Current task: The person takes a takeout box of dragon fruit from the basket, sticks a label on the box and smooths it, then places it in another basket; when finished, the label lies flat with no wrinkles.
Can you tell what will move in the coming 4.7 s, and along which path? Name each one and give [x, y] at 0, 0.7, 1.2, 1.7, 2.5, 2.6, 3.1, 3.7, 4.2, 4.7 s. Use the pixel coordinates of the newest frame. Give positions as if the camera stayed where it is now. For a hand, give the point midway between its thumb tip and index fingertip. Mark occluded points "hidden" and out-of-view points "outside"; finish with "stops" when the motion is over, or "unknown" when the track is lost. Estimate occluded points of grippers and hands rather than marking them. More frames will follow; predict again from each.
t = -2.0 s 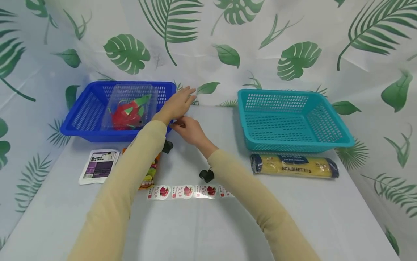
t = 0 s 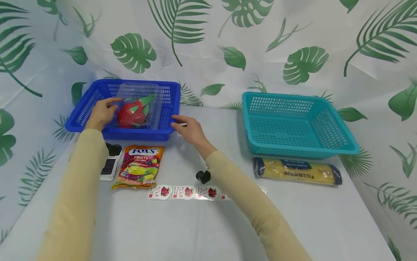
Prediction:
clear plastic box of dragon fruit: [137, 107] [148, 108] [149, 109] [147, 107] [151, 93] [154, 91] [163, 88] [177, 92] [188, 97] [194, 105]
left hand: [126, 101] [141, 102] [143, 103] [140, 101] [141, 84] [143, 82] [153, 78] [169, 84] [182, 91] [191, 98]
right hand: [179, 119] [180, 120] [180, 120] [180, 120] [187, 98] [186, 93] [187, 88] [202, 91] [212, 95] [219, 101]

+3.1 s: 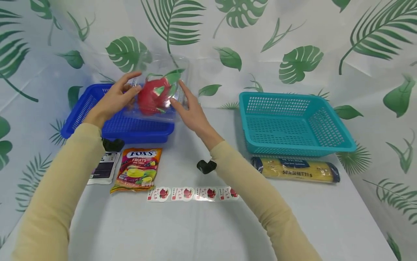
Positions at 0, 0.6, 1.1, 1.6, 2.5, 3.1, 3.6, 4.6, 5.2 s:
clear plastic box of dragon fruit: [158, 90] [173, 94] [184, 99] [190, 107] [201, 119] [202, 126] [203, 130] [205, 138] [206, 137]
left hand: [149, 81] [164, 86] [178, 92] [187, 99] [199, 111] [201, 119] [202, 122] [205, 130] [205, 128]
right hand: [183, 89] [198, 92] [208, 96] [215, 102] [224, 113] [227, 121] [228, 125] [229, 132] unknown

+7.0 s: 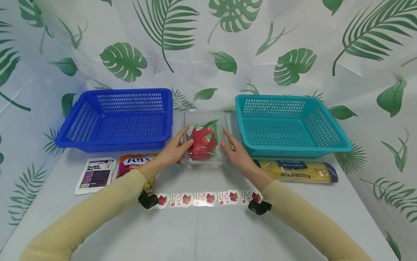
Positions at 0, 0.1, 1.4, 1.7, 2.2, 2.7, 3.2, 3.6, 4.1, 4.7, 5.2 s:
left hand: [198, 133] [198, 134] [199, 133] [198, 133] [198, 133] [198, 133] [191, 137] [190, 165] [216, 187] [235, 199] [244, 199]

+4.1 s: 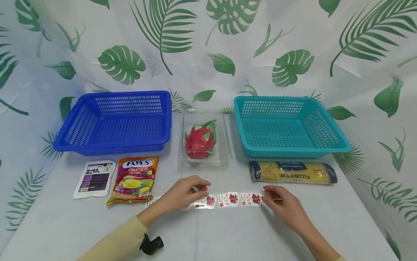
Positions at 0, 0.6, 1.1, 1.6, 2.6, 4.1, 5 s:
left hand: [216, 188] [234, 200] [244, 200] stops

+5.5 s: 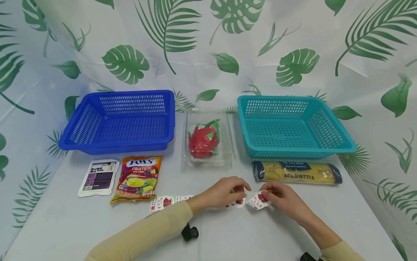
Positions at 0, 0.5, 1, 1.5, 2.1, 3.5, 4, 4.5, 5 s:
dragon fruit label sticker: [259, 200] [256, 197] [252, 184] [250, 170] [241, 149] [225, 133] [213, 124] [208, 125] [207, 126]
left hand: [254, 194] [259, 196] [256, 184] [256, 167] [246, 146] [231, 131] [220, 123] [213, 121] [213, 123]
right hand: [267, 191] [263, 186] [262, 179] [260, 166] [253, 147] [235, 131] [224, 123] [217, 123] [217, 125]

